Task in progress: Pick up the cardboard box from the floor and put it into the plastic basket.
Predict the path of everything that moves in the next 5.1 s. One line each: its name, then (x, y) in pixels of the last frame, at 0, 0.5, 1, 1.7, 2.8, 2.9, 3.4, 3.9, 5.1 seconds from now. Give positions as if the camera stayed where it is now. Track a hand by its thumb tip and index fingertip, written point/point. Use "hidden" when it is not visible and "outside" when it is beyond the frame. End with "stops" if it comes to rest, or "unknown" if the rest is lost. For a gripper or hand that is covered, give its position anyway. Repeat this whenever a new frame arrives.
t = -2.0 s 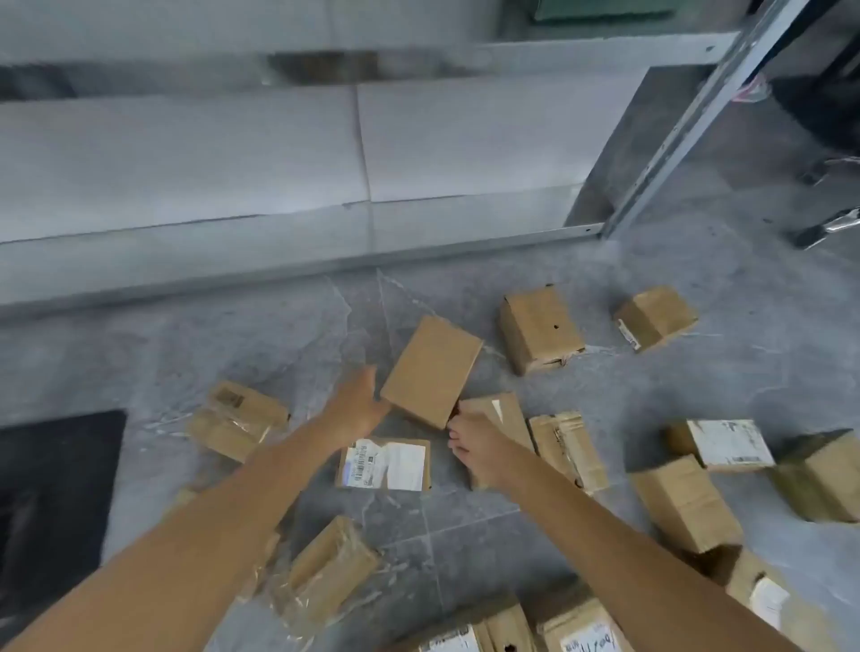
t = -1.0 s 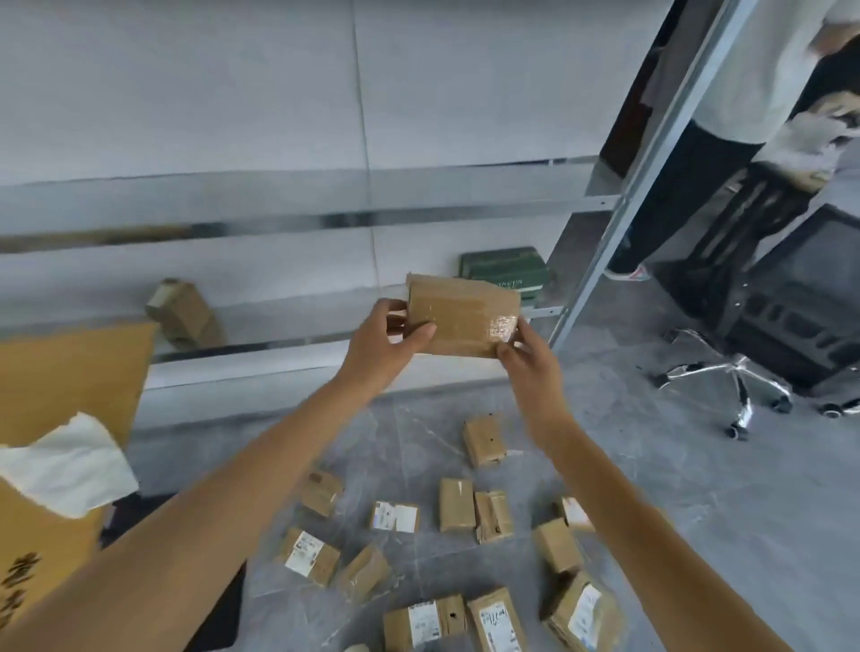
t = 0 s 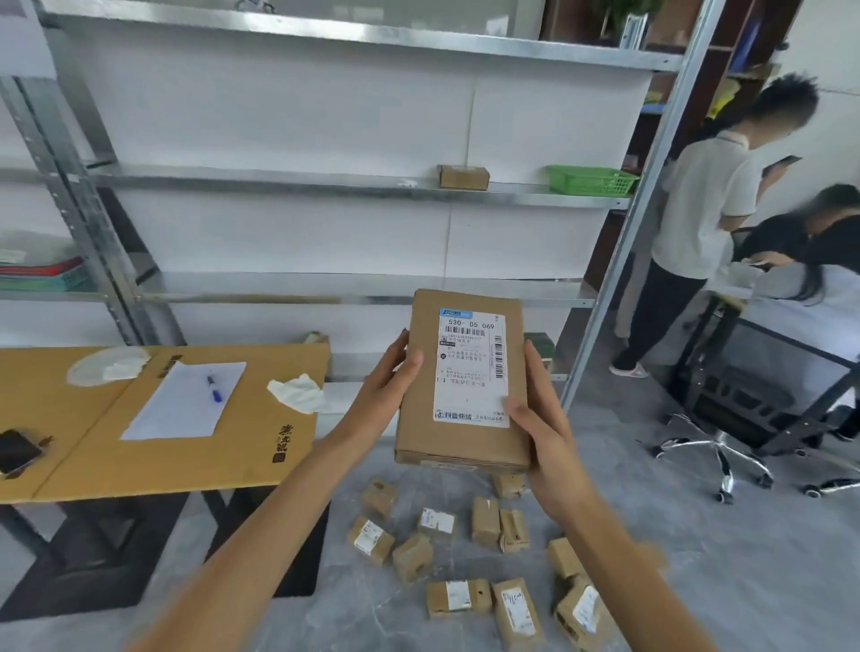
cardboard box with blue and white shipping label: (465, 379) (414, 573) outside outside outside outside outside outside outside
left hand: (423, 350)/(427, 325) (357, 512)/(363, 487) outside outside outside outside outside outside outside
right hand: (500, 402)/(522, 347) (464, 563)/(480, 481) outside outside outside outside outside outside outside

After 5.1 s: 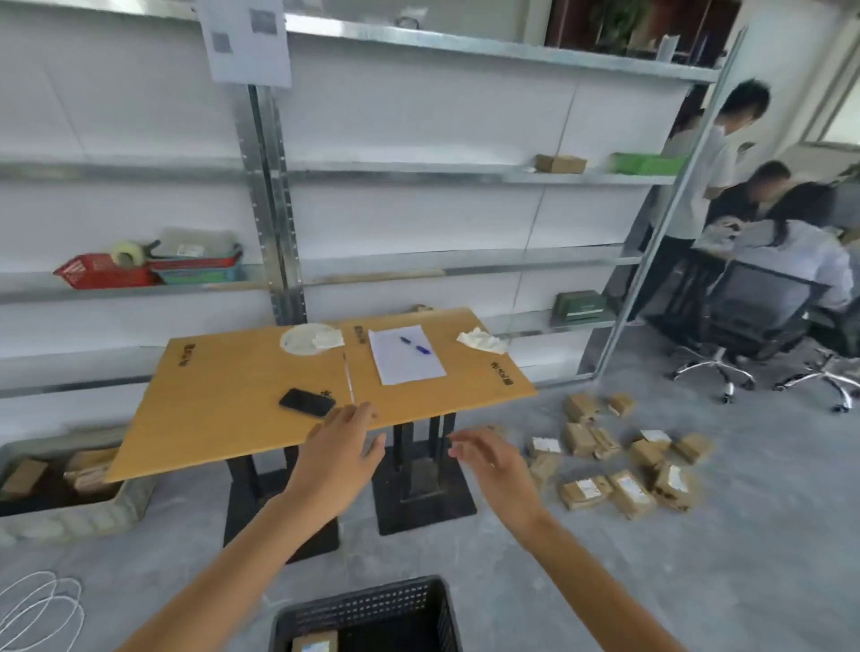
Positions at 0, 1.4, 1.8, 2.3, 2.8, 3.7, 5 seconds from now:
cardboard box with printed Chinese characters: (676, 485) (676, 485) (676, 485) (676, 485) (676, 485) (676, 485) (776, 264)
left hand: (383, 427)/(381, 409) (692, 354)/(677, 318) (768, 358)/(755, 324) (776, 350)/(761, 328) (765, 337)/(752, 325) (671, 463)/(661, 455) (793, 244)/(778, 238)
right hand: (467, 446)/(449, 443) (832, 393)/(834, 385) (859, 381)/outside outside (842, 363)/(836, 366) (705, 476)/(705, 479) (831, 243)/(828, 232)

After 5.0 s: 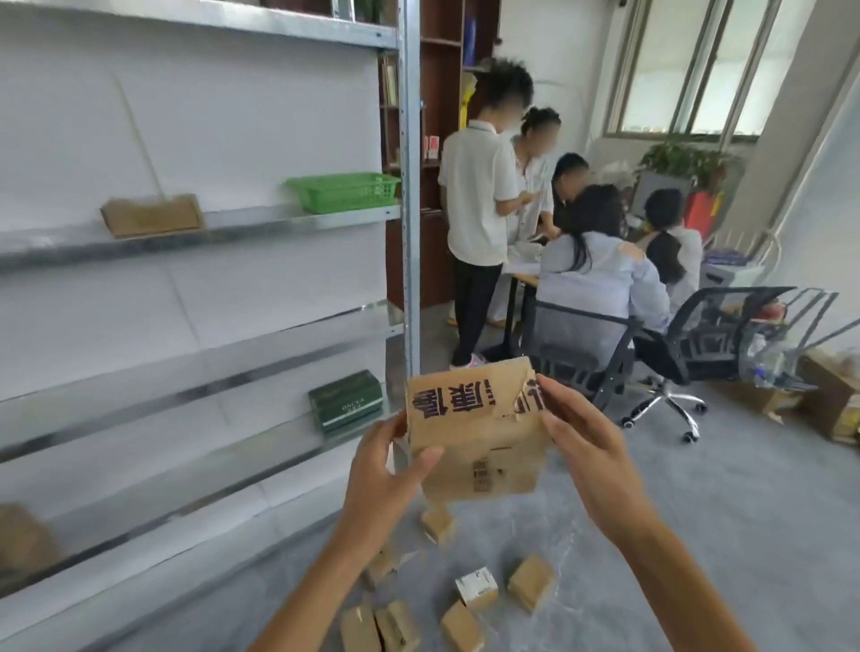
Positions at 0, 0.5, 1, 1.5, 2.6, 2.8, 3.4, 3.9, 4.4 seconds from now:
cardboard box with printed Chinese characters: (476, 430) (256, 487) outside hidden hidden hidden hidden hidden hidden
left hand: (444, 447)/(427, 409) (21, 587)/(80, 448) unknown
right hand: (542, 415)/(532, 379) (302, 482)/(336, 420) outside/(132, 637) unknown

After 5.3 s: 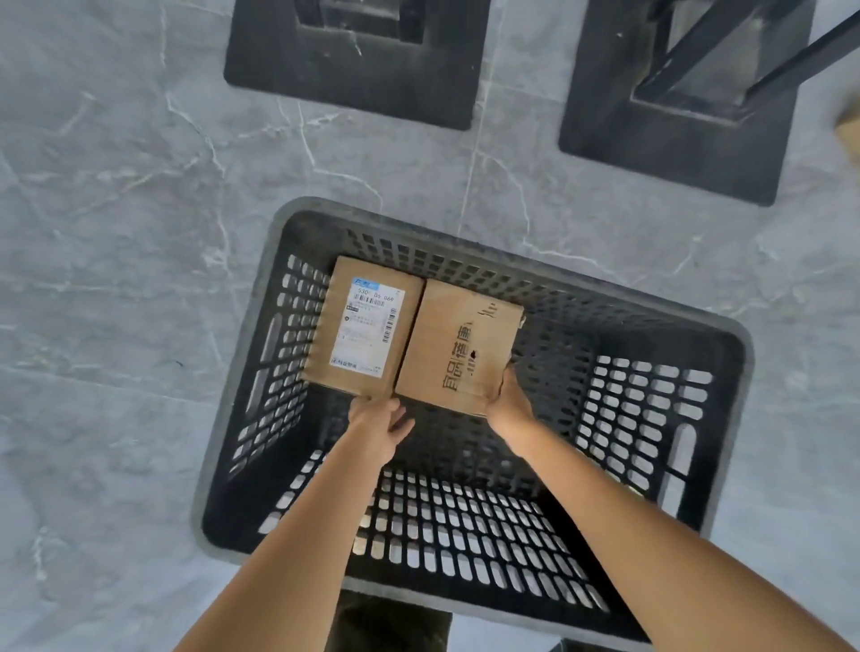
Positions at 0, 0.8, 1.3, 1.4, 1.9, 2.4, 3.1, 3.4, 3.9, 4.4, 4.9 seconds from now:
cardboard box with printed Chinese characters: (458, 348) (492, 381) (492, 381) (492, 381) (492, 381) hidden hidden hidden hidden hidden hidden
left hand: (400, 408)/(389, 391) (391, 323)/(414, 305) unknown
right hand: (488, 396)/(501, 359) (501, 307)/(498, 276) unknown

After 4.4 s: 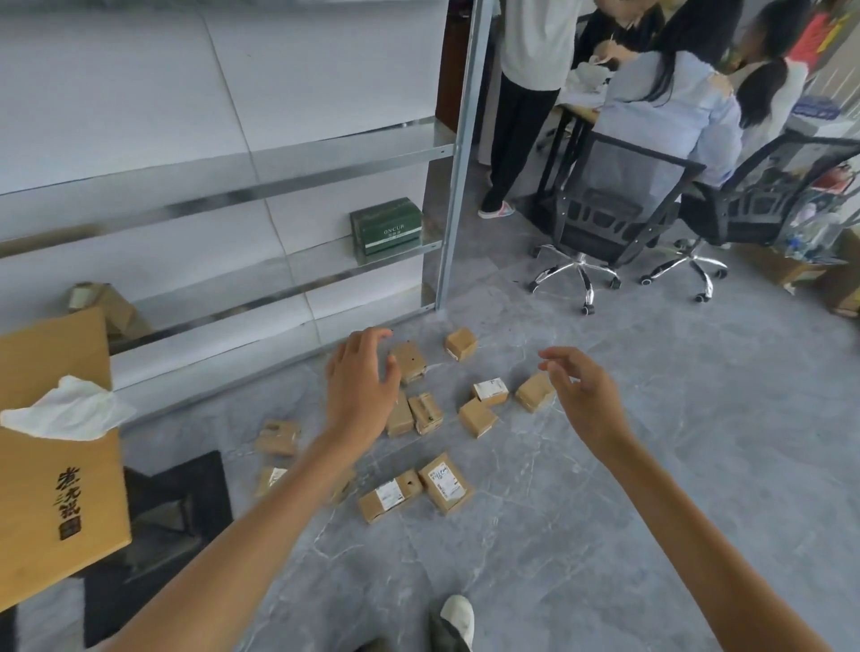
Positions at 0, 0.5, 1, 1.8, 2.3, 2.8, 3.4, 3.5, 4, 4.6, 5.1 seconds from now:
cardboard box with handwritten 100291 label: (445, 481) (445, 481) (445, 481) (457, 443) (451, 285) (301, 174) (64, 265) (53, 303) hidden hidden hidden
left hand: (392, 355)/(389, 332) (387, 344)/(389, 336) (417, 426)/(420, 427) (447, 448)/(441, 444) (437, 291)/(403, 288) (258, 193)/(243, 206) (1, 300)/outside (79, 370)/(40, 222) unknown
right hand: (551, 365)/(537, 355) (506, 341)/(496, 341) (477, 421)/(471, 421) (470, 441)/(472, 431) (476, 277)/(476, 264) (403, 150)/(431, 127) (225, 189)/(292, 104) (222, 202)/(282, 109) outside unknown

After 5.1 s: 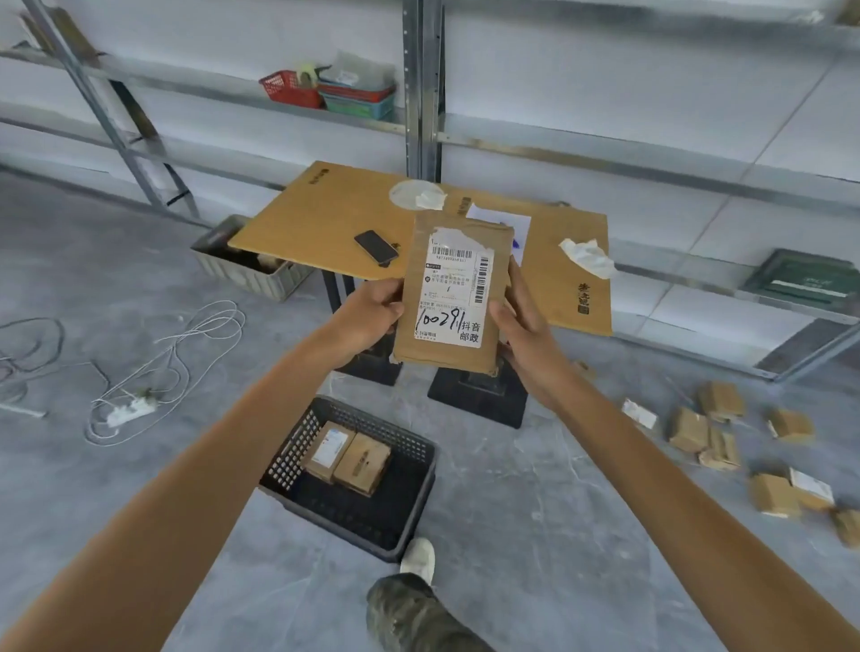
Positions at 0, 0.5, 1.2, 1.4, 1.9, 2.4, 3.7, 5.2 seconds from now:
cardboard box with handwritten 100291 label: (454, 293) (388, 292) (383, 440) (386, 475) (399, 481) (400, 479) (272, 339) hidden
left hand: (398, 304)/(421, 291) (357, 307)/(373, 308) (358, 431)/(361, 417) (366, 461)/(371, 449) (373, 494)/(384, 475) (370, 495)/(386, 475) (396, 140)/(408, 120) outside
right hand: (486, 301)/(506, 256) (412, 307)/(435, 281) (380, 441)/(398, 436) (383, 474)/(401, 466) (395, 490)/(412, 476) (398, 489)/(414, 467) (441, 174)/(436, 167) outside

